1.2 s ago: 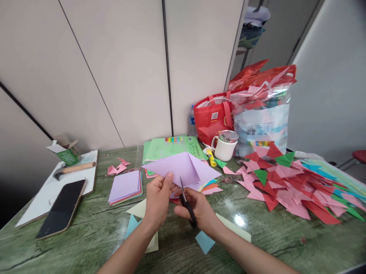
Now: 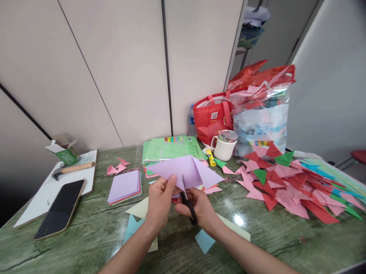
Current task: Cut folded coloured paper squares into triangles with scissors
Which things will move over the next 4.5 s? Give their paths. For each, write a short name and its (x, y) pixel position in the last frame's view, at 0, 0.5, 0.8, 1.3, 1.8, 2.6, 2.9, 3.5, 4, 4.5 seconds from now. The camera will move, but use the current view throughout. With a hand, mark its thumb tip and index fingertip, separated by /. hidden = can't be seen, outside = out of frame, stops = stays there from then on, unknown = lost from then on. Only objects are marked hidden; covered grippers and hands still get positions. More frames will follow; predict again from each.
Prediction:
black-handled scissors: (188, 202) (187, 202) (187, 201) (188, 200) (186, 201) (182, 207) (181, 206) (187, 205) stops
purple folded paper, cut to a triangle: (179, 170) (179, 171) (179, 171) (178, 170) (176, 174) (168, 172) (169, 173) (174, 177) stops
left hand: (178, 176)/(177, 186) (178, 176)/(177, 188) (178, 175)/(177, 190) (178, 176)/(177, 189) (173, 172)/(173, 183) (169, 169)/(168, 169) (172, 171)/(170, 172) (177, 178)/(174, 179) (180, 179)/(176, 179) (181, 180)/(177, 176)
right hand: (173, 212)/(180, 199) (172, 210)/(180, 199) (172, 209)/(181, 200) (171, 205)/(180, 200) (171, 212)/(178, 198) (173, 218)/(167, 191) (172, 218)/(168, 190) (173, 214)/(176, 204) (174, 215)/(176, 205) (172, 220)/(178, 206)

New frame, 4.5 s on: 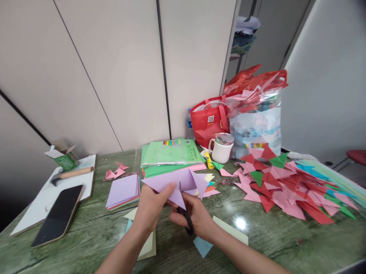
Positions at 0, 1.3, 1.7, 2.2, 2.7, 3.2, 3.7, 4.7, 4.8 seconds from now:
purple folded paper, cut to a triangle: (171, 181) (170, 182) (170, 181) (171, 187) (171, 189) (171, 190) (171, 191) (171, 192) (158, 192)
purple folded paper half: hidden hidden hidden hidden hidden hidden hidden (194, 189) (183, 190)
left hand: (177, 183)/(173, 180) (177, 184)/(173, 180) (178, 183)/(174, 178) (174, 181)/(171, 180) (177, 182)/(173, 179) (177, 182)/(174, 180) (179, 183)/(174, 177) (178, 185)/(174, 179) (169, 187)/(164, 180)
right hand: (168, 223)/(175, 209) (169, 218)/(176, 209) (169, 216)/(177, 210) (167, 219)/(177, 212) (168, 219)/(174, 208) (168, 218)/(178, 211) (169, 218)/(178, 209) (170, 212)/(179, 210) (170, 212)/(176, 208)

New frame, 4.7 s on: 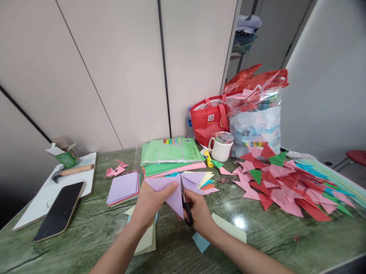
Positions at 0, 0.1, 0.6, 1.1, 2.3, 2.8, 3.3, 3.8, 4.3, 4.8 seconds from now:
black-handled scissors: (186, 204) (185, 203) (210, 187) (214, 185) (201, 187) (198, 191) (180, 209) (177, 213) (180, 210) (180, 210)
purple folded paper, cut to a triangle: (170, 189) (158, 189) (155, 240) stops
purple folded paper half: (193, 186) (182, 187) (184, 203) (194, 203) (175, 184) (171, 170) (162, 162) (166, 166) (169, 169) (170, 170)
left hand: (178, 182)/(174, 176) (169, 184)/(164, 178) (151, 199)/(149, 200) (190, 198)/(199, 193) (174, 182)/(171, 171) (165, 177)/(165, 168) (164, 177)/(160, 165) (167, 180)/(164, 168) (171, 182)/(167, 171) (174, 184)/(169, 173)
right hand: (170, 208)/(178, 207) (170, 208)/(176, 205) (200, 179)/(202, 175) (207, 174)/(209, 169) (189, 183)/(192, 178) (185, 185)/(188, 178) (167, 218)/(169, 207) (166, 228)/(163, 210) (167, 224)/(167, 210) (165, 224)/(168, 208)

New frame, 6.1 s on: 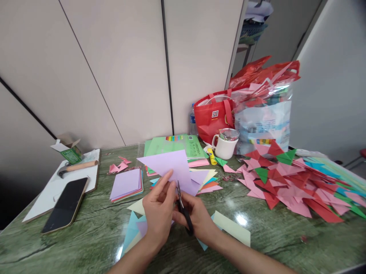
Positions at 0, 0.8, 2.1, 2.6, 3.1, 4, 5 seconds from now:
black-handled scissors: (182, 205) (183, 204) (185, 204) (186, 203) (185, 203) (188, 201) (189, 202)
purple folded paper half: (170, 165) (173, 167) (175, 168) (176, 168) (177, 170) stops
left hand: (177, 183)/(171, 171) (178, 186)/(172, 174) (176, 181)/(171, 166) (177, 183)/(171, 167) (177, 183)/(173, 168) (182, 186)/(179, 170) (183, 187)/(179, 171)
right hand: (168, 218)/(172, 208) (168, 217)/(177, 203) (169, 216)/(179, 202) (171, 213)/(182, 205) (169, 213)/(179, 204) (171, 208)/(185, 206) (171, 207)/(182, 203)

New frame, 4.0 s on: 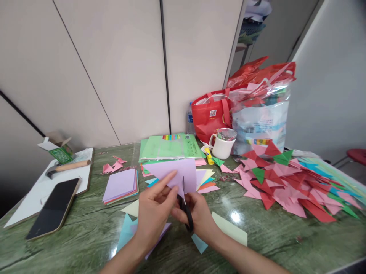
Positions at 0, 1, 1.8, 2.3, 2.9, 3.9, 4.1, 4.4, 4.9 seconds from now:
purple folded paper half: (177, 172) (181, 178) (180, 195) (181, 198) (182, 197) (182, 200) (183, 199) (182, 200) (182, 202)
left hand: (179, 189)/(176, 171) (180, 190)/(176, 172) (171, 183)/(170, 172) (173, 185)/(172, 173) (175, 188)/(174, 175) (177, 189)/(177, 175) (177, 187)/(177, 173) (178, 188)/(177, 173) (179, 191)/(178, 174)
right hand: (168, 212)/(182, 209) (167, 211)/(178, 206) (167, 229)/(168, 202) (170, 213)/(171, 202) (172, 210)/(173, 201) (171, 210)/(178, 203) (171, 208)/(179, 202) (171, 209)/(177, 195) (170, 209)/(177, 192)

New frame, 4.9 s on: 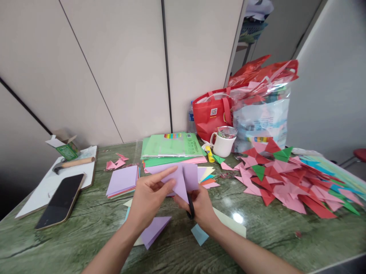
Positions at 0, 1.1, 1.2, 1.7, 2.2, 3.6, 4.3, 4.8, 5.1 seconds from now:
black-handled scissors: (189, 196) (189, 192) (193, 185) (230, 209) (231, 193) (188, 184) (176, 199) stops
purple folded paper half: (176, 178) (175, 180) (173, 183) (142, 214) (145, 222) stops
purple folded paper sheet: hidden hidden hidden (183, 183) (183, 183) (168, 156) (167, 157) (169, 157) (168, 160)
purple paper strip: hidden (193, 174) (197, 177) (217, 187) stops
light blue paper strip: (200, 235) (200, 235) (200, 235) (206, 236) (219, 216) (218, 206) stops
pale green paper strip: (230, 223) (230, 223) (230, 223) (249, 224) (266, 225) (241, 208) stops
left hand: (178, 183)/(178, 168) (181, 185)/(181, 169) (178, 185)/(179, 171) (136, 205)/(140, 194) (169, 194)/(168, 191) (160, 162)/(160, 157) (168, 168)/(164, 155) (169, 172)/(164, 156) (172, 174)/(167, 158)
right hand: (169, 199)/(177, 185) (174, 192)/(183, 186) (179, 185)/(189, 181) (230, 197)/(221, 194) (225, 185)/(220, 184) (176, 181)/(179, 175) (166, 211)/(166, 198) stops

